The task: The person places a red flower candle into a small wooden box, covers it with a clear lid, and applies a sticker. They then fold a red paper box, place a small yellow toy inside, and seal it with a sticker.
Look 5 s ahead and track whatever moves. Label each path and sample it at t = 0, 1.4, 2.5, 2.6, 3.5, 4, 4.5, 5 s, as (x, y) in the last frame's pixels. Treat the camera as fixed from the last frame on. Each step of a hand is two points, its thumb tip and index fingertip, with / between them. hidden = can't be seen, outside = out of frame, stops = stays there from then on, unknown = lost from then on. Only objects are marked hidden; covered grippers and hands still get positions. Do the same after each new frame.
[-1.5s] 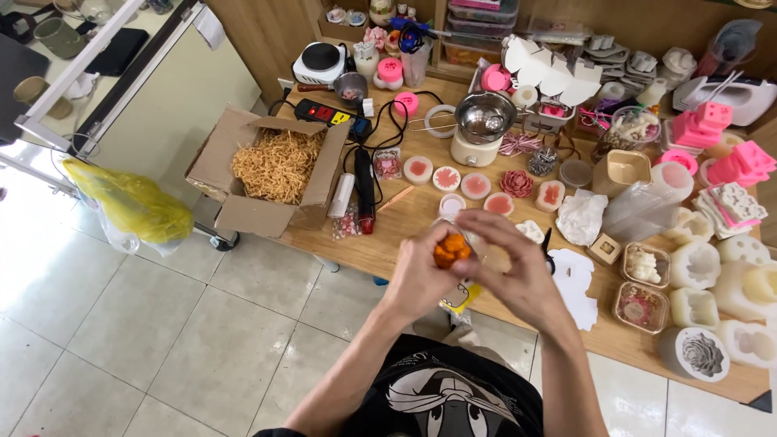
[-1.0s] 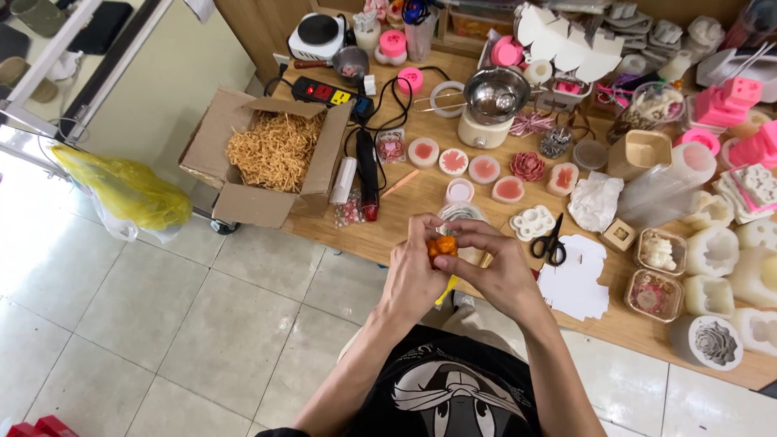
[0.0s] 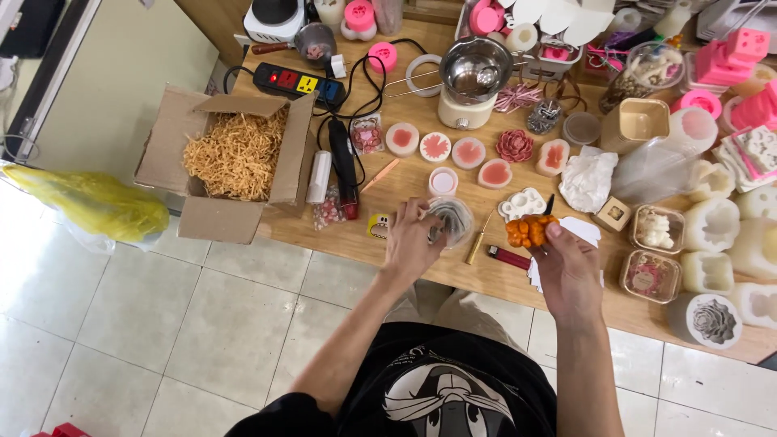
orange bear-shaped candle: (529, 231) (505, 266) (507, 286) (508, 282) (507, 254) (492, 297) (467, 316) (476, 312)
clear bag with white cartoon print: hidden (478, 282) (492, 338) (489, 338) (460, 344) (469, 342) (467, 333) (473, 298)
left hand: (447, 237)/(438, 225) (420, 236)/(428, 236) (477, 311)/(482, 272) (473, 312)/(472, 271) (485, 307)/(484, 291) (481, 288)/(468, 274) (457, 275)/(444, 263) (453, 281)/(439, 260)
right hand: (558, 228)/(547, 228) (531, 262)/(521, 264) (526, 284)/(520, 279) (532, 277)/(522, 269) (534, 244)/(508, 230) (507, 289)/(502, 293) (521, 292)/(491, 274) (533, 271)/(516, 262)

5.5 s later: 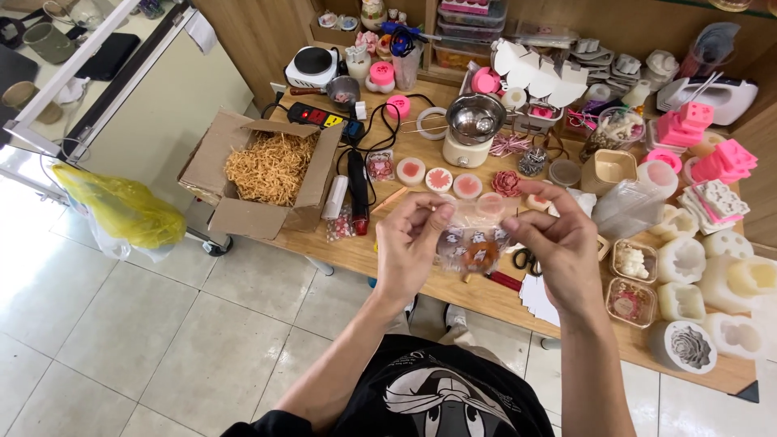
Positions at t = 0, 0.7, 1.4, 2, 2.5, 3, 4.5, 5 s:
orange bear-shaped candle: (478, 254) (464, 250) (472, 247) (472, 268) (348, 266) (402, 213) stops
clear bag with white cartoon print: (471, 240) (463, 240) (472, 243) (467, 259) (346, 258) (403, 207) stops
left hand: (450, 207)/(450, 198) (442, 235)/(444, 219) (455, 237)/(455, 229) (457, 240)/(453, 222) (344, 247)/(347, 246) (405, 199)/(406, 203) (212, 152)/(214, 146) (219, 162)/(214, 145)
right hand: (508, 223)/(516, 186) (499, 229)/(502, 199) (507, 240)/(505, 227) (496, 247)/(491, 250) (436, 244)/(431, 246) (452, 243)/(445, 245) (425, 140)/(419, 148) (397, 148)/(390, 152)

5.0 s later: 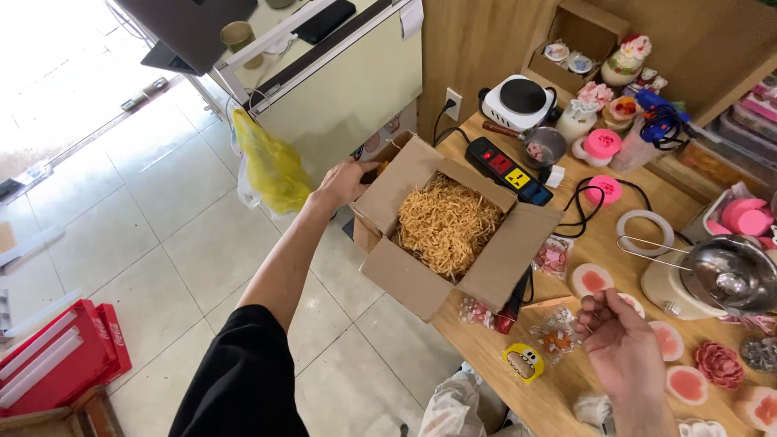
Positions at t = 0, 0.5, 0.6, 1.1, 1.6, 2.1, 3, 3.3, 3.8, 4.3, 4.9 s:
blue flower candle: hidden hidden hidden hidden hidden (376, 155) outside outside outside outside outside
yellow monster-face bag: (523, 362) (523, 362) (523, 362) (523, 362) (523, 362) (523, 362) (523, 362) (523, 362) (524, 369) (525, 376) outside
left hand: (375, 188)/(376, 165) (369, 186)/(377, 169) (373, 187)/(377, 173) (368, 187)/(374, 175) (369, 183)/(371, 171) (367, 144)/(369, 137) outside outside (603, 415)/(596, 401) (527, 371)/(538, 357) outside
right hand: (616, 296)/(603, 296) (583, 281)/(571, 285) (586, 282)/(573, 287) (596, 290)/(584, 294) (597, 292)/(584, 295) (614, 303)/(599, 304) outside outside outside outside outside

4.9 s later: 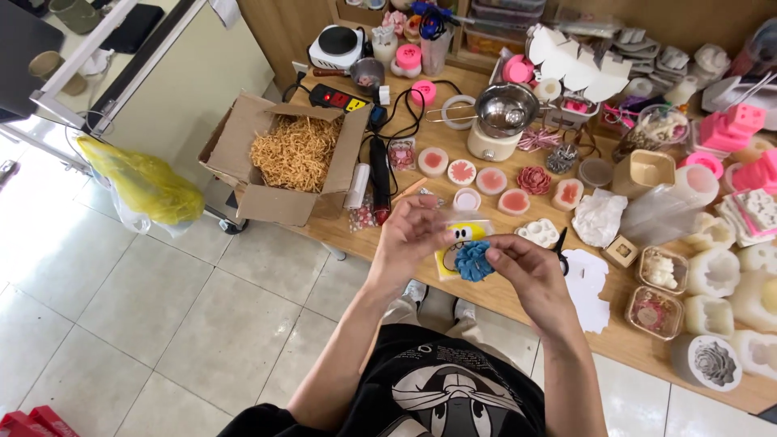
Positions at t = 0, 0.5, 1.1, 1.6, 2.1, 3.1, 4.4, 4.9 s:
blue flower candle: (474, 260) (520, 265) (581, 234) (528, 249) (513, 262) (485, 284) (507, 248) (506, 251)
yellow monster-face bag: (460, 246) (463, 271) (478, 279) (488, 270) (485, 276) (487, 272) (506, 249) (506, 255)
left hand: (448, 236)/(436, 206) (468, 238)/(463, 213) (483, 249)/(491, 241) (501, 272)/(494, 239) (504, 267)/(494, 233) (487, 240)/(489, 228) (494, 256)/(502, 215) (491, 253)/(491, 236)
right hand: (491, 254)/(481, 246) (543, 254)/(525, 247) (613, 230)/(596, 222) (552, 236)/(545, 232) (526, 261)/(527, 249) (533, 251)/(518, 248) (512, 267)/(527, 230) (506, 268)/(523, 235)

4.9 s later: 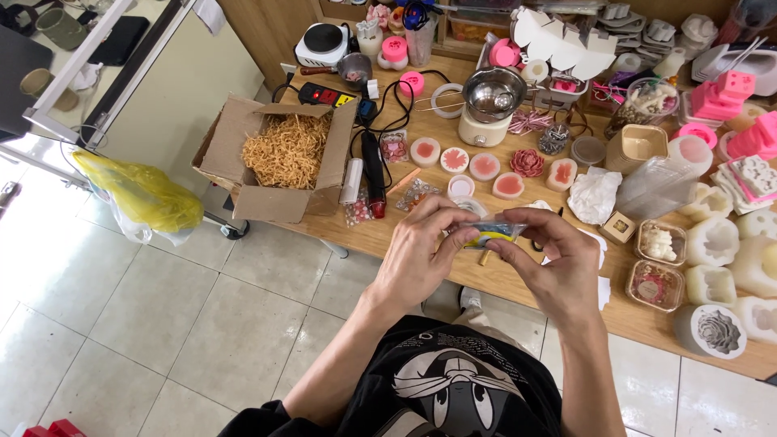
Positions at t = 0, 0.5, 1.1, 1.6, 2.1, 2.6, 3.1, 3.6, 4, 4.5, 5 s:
blue flower candle: (490, 231) (468, 268) (465, 266) (394, 256) (407, 246) (413, 233) stops
yellow monster-face bag: (490, 234) (468, 260) (465, 255) (391, 247) (404, 238) (410, 222) stops
clear round tub with silvery contents: hidden (460, 216) (460, 216) (460, 216) (443, 188) (410, 42) (407, 81) (415, 87) stops
red and white folding paper box: (565, 41) (565, 41) (565, 41) (565, 41) (565, 41) (565, 41) (565, 41) (565, 41) (542, 51) (559, 21) outside
left hand: (474, 231)/(473, 215) (455, 234)/(461, 230) (453, 227)/(455, 219) (369, 235)/(372, 231) (389, 227)/(392, 227) (395, 211)/(395, 210) (398, 205)/(393, 199) (416, 153)/(416, 144) (422, 185)/(424, 184) (433, 160)/(436, 153) (423, 149)/(425, 146)
right hand: (491, 246)/(506, 214) (504, 240)/(492, 236) (485, 237)/(473, 241) (461, 228)/(492, 183) (431, 214)/(454, 161) (407, 63)/(422, 19) (407, 85)/(422, 50) (587, 66)/(626, 54) (579, 72)/(616, 64) (617, 4)/(618, 9) outside

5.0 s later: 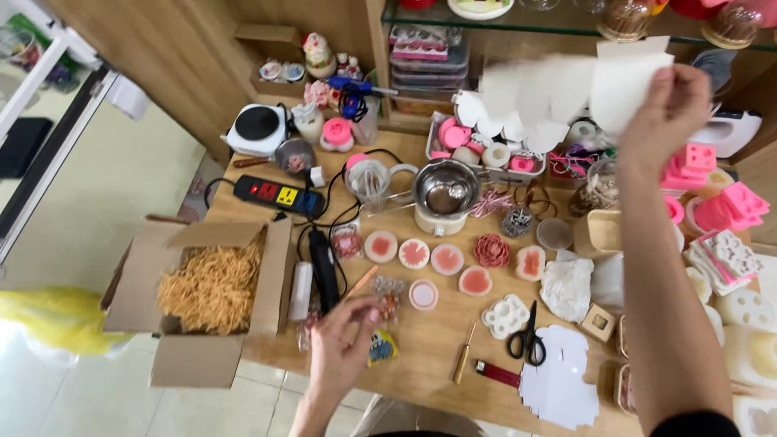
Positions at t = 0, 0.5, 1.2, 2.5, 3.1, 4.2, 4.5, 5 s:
red and white folding paper box: (577, 87) (402, 435) (388, 427) outside outside outside outside outside
left hand: (374, 313)/(377, 303) (407, 426)/(414, 406) outside/(331, 397) outside outside outside outside outside
right hand: (663, 72)/(665, 72) (437, 329)/(424, 316) outside/(467, 422) outside outside outside outside outside

